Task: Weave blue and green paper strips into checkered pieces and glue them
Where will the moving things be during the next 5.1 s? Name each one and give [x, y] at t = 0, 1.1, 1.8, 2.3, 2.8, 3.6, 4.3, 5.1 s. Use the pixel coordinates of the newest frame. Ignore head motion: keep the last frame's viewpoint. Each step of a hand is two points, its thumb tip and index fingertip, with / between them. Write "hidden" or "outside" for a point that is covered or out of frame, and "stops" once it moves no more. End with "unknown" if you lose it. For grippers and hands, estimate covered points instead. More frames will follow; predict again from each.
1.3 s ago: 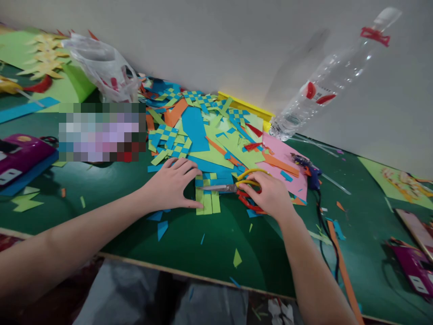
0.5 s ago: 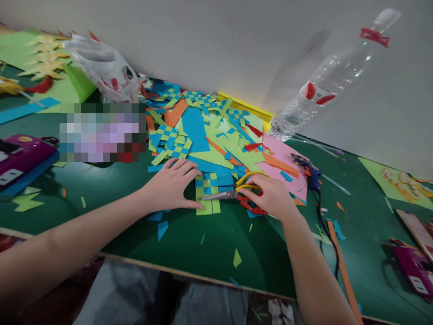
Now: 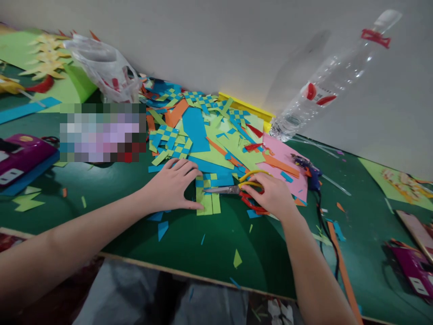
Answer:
red and yellow handled scissors: [237, 190] [236, 193] [240, 194] [237, 190] [242, 190] [267, 167] [266, 172] [266, 172]
left hand: [203, 208]/[201, 178] [203, 208]/[200, 177] [203, 208]/[200, 178] [203, 208]/[200, 177] [203, 209]/[200, 177] [202, 205]/[205, 178] [203, 211]/[214, 187] [205, 203]/[212, 189]
right hand: [243, 187]/[249, 184] [242, 191]/[247, 189] [246, 190]/[250, 188] [242, 187]/[248, 184] [249, 187]/[251, 184] [273, 171]/[277, 175] [235, 189]/[240, 179] [210, 207]/[213, 197]

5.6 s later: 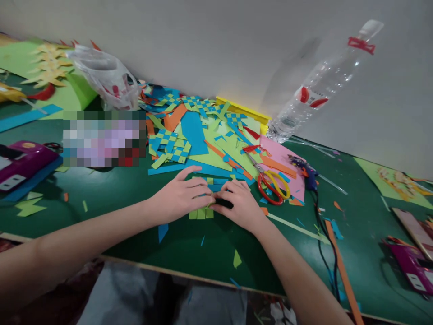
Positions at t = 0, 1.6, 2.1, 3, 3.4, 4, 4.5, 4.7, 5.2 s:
dark blue hot glue gun: [306, 170] [322, 157] [262, 167] [244, 180] [242, 180] [242, 180] [241, 182] [240, 182] [257, 176]
left hand: [204, 195]/[210, 200] [206, 184]/[205, 185] [207, 184]/[203, 184] [204, 180]/[195, 182] stops
right hand: [210, 206]/[213, 199] [323, 176]/[329, 169] [263, 179]/[273, 167] [250, 195]/[256, 178] [250, 195]/[255, 179] [250, 197]/[254, 181] [250, 197]/[254, 182] [248, 198]/[255, 183] [257, 192]/[272, 174]

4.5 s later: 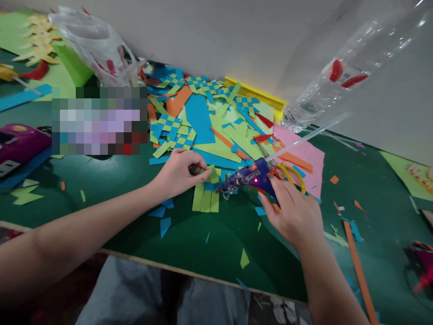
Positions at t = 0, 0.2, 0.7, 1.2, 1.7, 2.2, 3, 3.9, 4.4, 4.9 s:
red and yellow handled scissors: [279, 172] [279, 172] [279, 172] [279, 172] [279, 172] [279, 172] [279, 172] [284, 163] [263, 186] [262, 191]
dark blue hot glue gun: [252, 176] [252, 176] [273, 170] [309, 156] [327, 155] [335, 164] [317, 150] [319, 158] stops
left hand: [209, 171]/[200, 174] [209, 172]/[199, 174] [211, 174]/[201, 175] [215, 196]/[214, 198] [213, 210]/[210, 203] [211, 178]/[205, 179] [205, 166]/[212, 166] [206, 168]/[212, 170] [211, 195]/[216, 172] [208, 207]/[216, 172]
right hand: [262, 194]/[268, 177] [259, 194]/[269, 178] [270, 188]/[290, 169] [296, 174]/[319, 163] [314, 170]/[335, 164] [329, 170]/[343, 176] [307, 157]/[318, 153] [282, 177]/[292, 171] [269, 179]/[275, 179] [266, 184]/[274, 185]

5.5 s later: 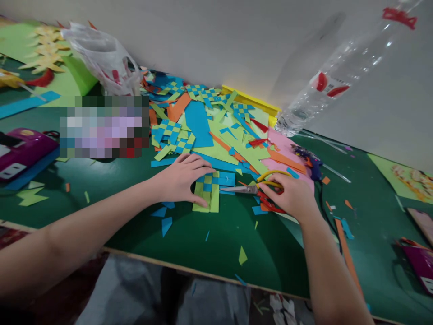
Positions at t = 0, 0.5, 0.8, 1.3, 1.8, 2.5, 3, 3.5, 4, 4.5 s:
red and yellow handled scissors: [254, 190] [252, 191] [257, 189] [254, 190] [253, 187] [246, 188] [248, 193] [249, 196] [251, 190] [251, 200]
right hand: [260, 186]/[268, 186] [258, 187]/[267, 186] [263, 185]/[271, 185] [260, 186]/[268, 185] [260, 183]/[268, 182] [253, 184]/[262, 186] [254, 186]/[264, 191] [255, 188]/[264, 192] [257, 183]/[267, 188] [255, 193]/[267, 197]

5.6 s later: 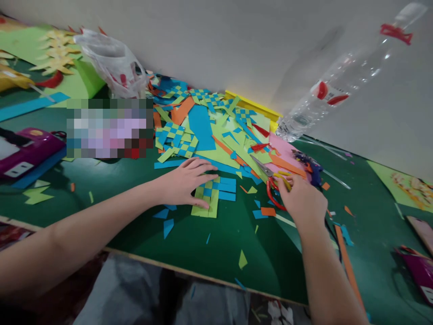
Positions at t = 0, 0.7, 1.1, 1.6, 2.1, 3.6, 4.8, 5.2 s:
left hand: [209, 208]/[219, 178] [210, 217]/[221, 182] [209, 217]/[221, 182] [209, 216]/[220, 182] [209, 216]/[220, 181] [210, 216]/[223, 181] [211, 182]/[216, 184] [213, 180]/[213, 181]
right hand: [281, 179]/[288, 182] [241, 208]/[239, 204] [236, 212]/[231, 199] [232, 215]/[224, 195] [231, 222]/[227, 187] [231, 222]/[227, 186] [311, 172]/[319, 164] [315, 182]/[321, 177]

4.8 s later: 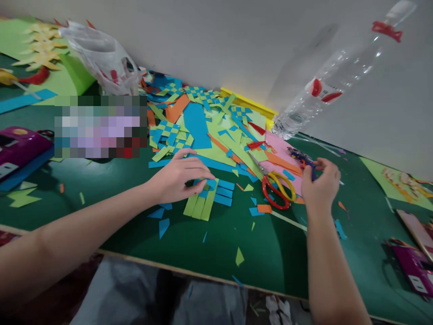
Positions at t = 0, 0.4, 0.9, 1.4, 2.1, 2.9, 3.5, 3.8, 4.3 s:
dark blue hot glue gun: [305, 162] [306, 163] [310, 169] [292, 168] [254, 167] [245, 170] stops
right hand: [306, 169]/[314, 160] [310, 179]/[315, 174] [319, 180]/[322, 176] unknown

